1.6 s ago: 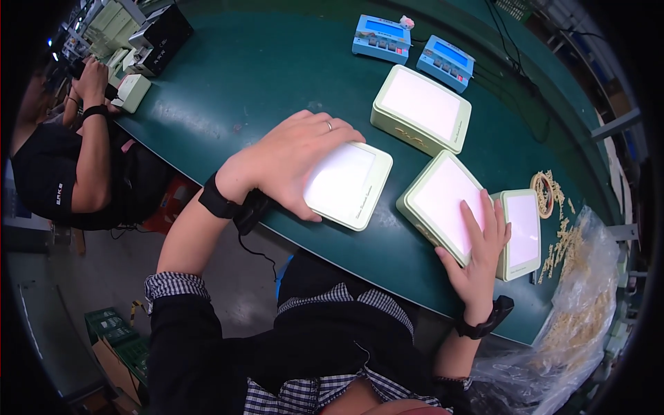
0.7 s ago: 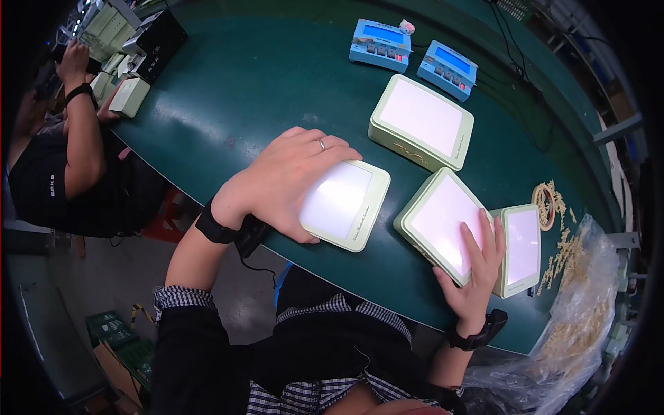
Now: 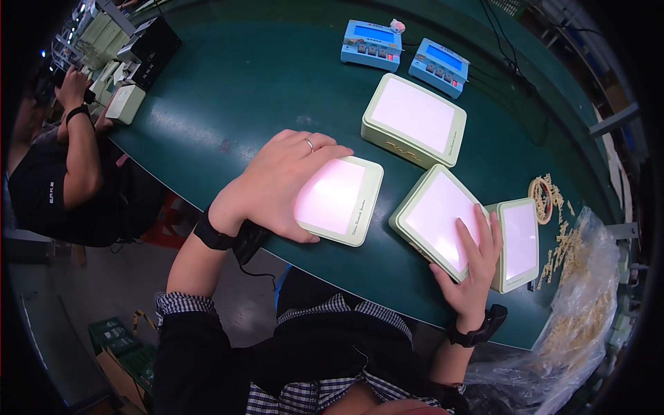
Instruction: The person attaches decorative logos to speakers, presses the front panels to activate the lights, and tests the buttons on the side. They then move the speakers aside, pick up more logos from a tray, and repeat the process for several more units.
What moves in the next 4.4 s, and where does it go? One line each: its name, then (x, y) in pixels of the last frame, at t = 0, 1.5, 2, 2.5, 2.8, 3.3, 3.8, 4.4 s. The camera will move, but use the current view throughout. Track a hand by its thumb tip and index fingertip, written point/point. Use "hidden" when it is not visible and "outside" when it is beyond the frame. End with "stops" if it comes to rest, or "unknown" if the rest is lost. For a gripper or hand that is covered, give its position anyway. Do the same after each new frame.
pale green speaker with light panel: (332, 199) (351, 171) (351, 171) (345, 155) (338, 152) (336, 152) (325, 150) (328, 162)
pale green speaker with light panel: (515, 244) (515, 244) (519, 212) (515, 218) (511, 217) (517, 210) (506, 201) (506, 210)
left hand: (314, 226)/(348, 153) (347, 73)/(365, 15) (345, 172)/(331, 96) (359, 210)/(365, 153) (355, 217)/(364, 161) (356, 215)/(364, 166) (355, 212)/(360, 162) (471, 103)/(447, 61)
right hand: (432, 263)/(459, 221) (469, 96)/(467, 52) (508, 223)/(521, 177) (500, 236)/(526, 199) (506, 255)/(544, 228) (531, 245)/(555, 233) (526, 242)/(556, 238) (526, 244)/(552, 241)

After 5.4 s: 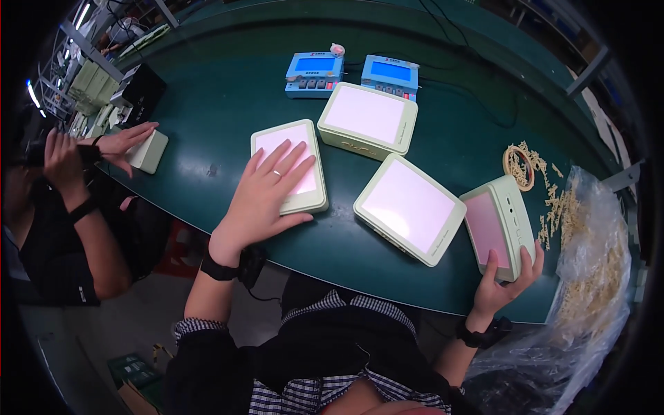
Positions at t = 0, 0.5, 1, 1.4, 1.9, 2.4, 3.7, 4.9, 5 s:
pale green speaker with light panel: (148, 151) (148, 151) (148, 151) (148, 151) (148, 151) (148, 151) (148, 151) (207, 103) (209, 113)
left hand: (306, 216)/(311, 156) (308, 213)/(312, 157) (302, 210)/(309, 156) (302, 210)/(306, 155) (311, 214)/(314, 159) (314, 214)/(319, 158) (239, 151)/(221, 98) (185, 120)/(179, 81) (185, 140)/(180, 91)
right hand: (498, 251)/(526, 247) (498, 252)/(525, 245) (491, 253)/(520, 243) (493, 251)/(522, 244) (501, 247)/(525, 235) (503, 253)/(533, 252) (501, 246)/(521, 225) stops

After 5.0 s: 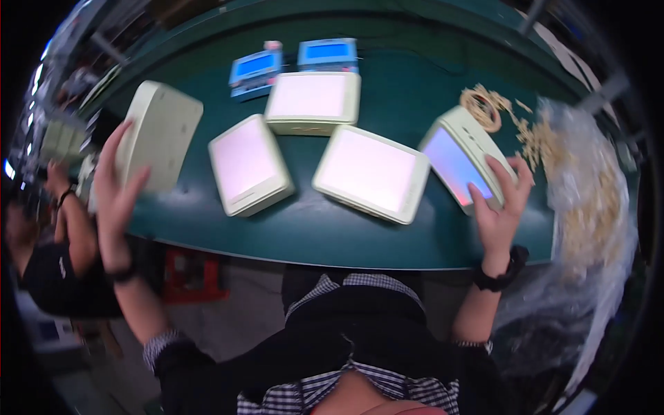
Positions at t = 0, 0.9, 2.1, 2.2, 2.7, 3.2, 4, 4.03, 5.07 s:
pale green speaker with light panel: (467, 159) (504, 55) (522, 66) stops
pale green speaker with light panel: (159, 137) (304, 258) (303, 254) stops
left hand: (144, 167)/(129, 125) (277, 277)/(298, 266) (275, 277)/(297, 264) (274, 278)/(296, 262) (275, 274)/(299, 259) (272, 276)/(293, 258) stops
right hand: (472, 183)/(488, 155) (511, 54)/(519, 43) (481, 89)/(477, 74) (482, 84)/(477, 69) (492, 108)/(484, 95) (490, 97)/(490, 94) (493, 99)/(502, 107) (493, 99)/(502, 107) (493, 85)/(492, 78)

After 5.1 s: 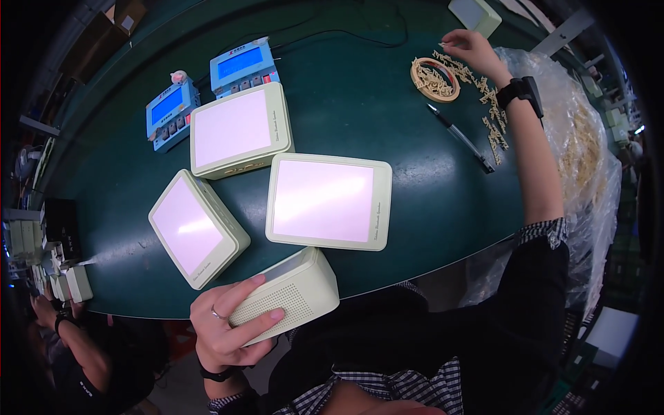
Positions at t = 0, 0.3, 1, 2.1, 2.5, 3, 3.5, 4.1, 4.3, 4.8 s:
pale green speaker with light panel: (282, 295) (283, 294) (283, 292) (237, 332) (231, 328) (242, 322) (242, 324) (249, 317) (253, 310) (253, 318)
gold script logo: hidden hidden (442, 52) (284, 314) (275, 307) (272, 305) (274, 307) (278, 309) (277, 307) (285, 301)
right hand: (447, 49)/(444, 41) (440, 51)/(439, 45) (444, 54)/(442, 47) (304, 321)/(286, 319) (296, 314)/(276, 308) (294, 310)/(272, 307) (299, 317)/(278, 309) (282, 299)/(271, 253) (285, 294)/(274, 245) (292, 295)/(279, 240)

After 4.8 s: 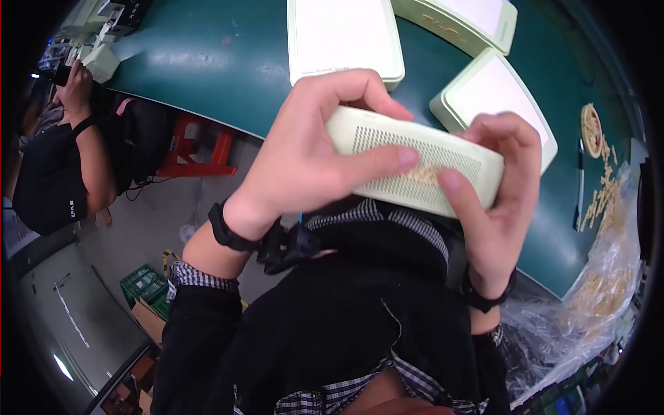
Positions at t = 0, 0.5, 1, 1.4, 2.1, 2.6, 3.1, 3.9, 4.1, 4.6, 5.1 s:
pale green speaker with light panel: (344, 36) (344, 36) (344, 36) (344, 36) (344, 36) (344, 36) (349, 81) (349, 79) (347, 80) (352, 86) (339, 87)
pale green speaker with light panel: (456, 21) (456, 21) (456, 21) (456, 21) (456, 21) (456, 21) (456, 21) (456, 21) (456, 21) (456, 21) (474, 43)
pale green speaker with light panel: (495, 106) (495, 106) (487, 119) (473, 156) (527, 173) (519, 181) (521, 188) (526, 191) (521, 189) (522, 188) (553, 212)
pale green speaker with light panel: (413, 163) (380, 205) (333, 207) (213, 74) (274, 58) (245, 50) stops
gold script logo: (423, 174) (376, 235) (275, 144) (225, 100) (284, 98) hidden hidden hidden hidden hidden hidden
left hand: (407, 164)/(396, 132) (334, 229)/(405, 145) (290, 256)/(349, 137) (212, 117)/(191, 40) (260, 102)/(277, 17) (276, 82)/outside (334, 152)/(362, 90) (335, 126)/(334, 44) (334, 126)/(332, 45) (380, 119)/(358, 15) (444, 175)/(477, 96)
right hand: (435, 173)/(468, 116) (379, 254)/(427, 210) (486, 175)/(531, 113) (464, 201)/(518, 177) (521, 209)/(559, 204) (510, 212)/(550, 218) (503, 214)/(546, 232) (520, 222)/(544, 202) (522, 219)/(544, 200) (520, 220)/(542, 200) (549, 238)/(569, 224)

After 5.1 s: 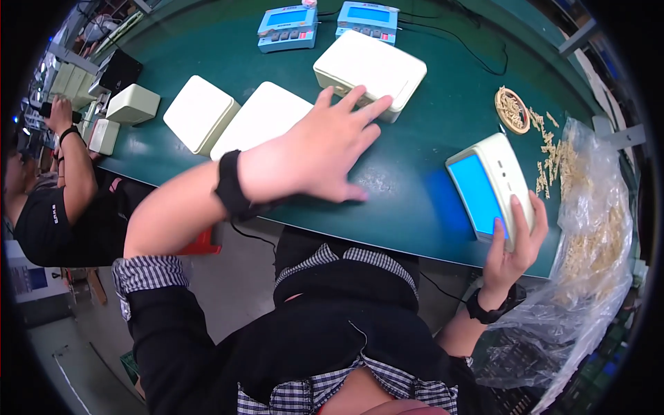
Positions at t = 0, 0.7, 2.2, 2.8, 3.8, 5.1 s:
pale green speaker with light panel: (370, 73) (367, 129) (366, 150) (370, 156) (369, 158) (438, 171)
left hand: (368, 190)/(382, 115) (338, 210)/(361, 168) (363, 196)/(351, 119) (354, 208)/(358, 120) (359, 207)/(360, 126) (461, 172)/(424, 116)
right hand: (501, 218)/(514, 193) (504, 212)/(517, 189) (498, 217)/(521, 170) (502, 211)/(527, 176) (500, 211)/(528, 177) (426, 242)/(497, 203)

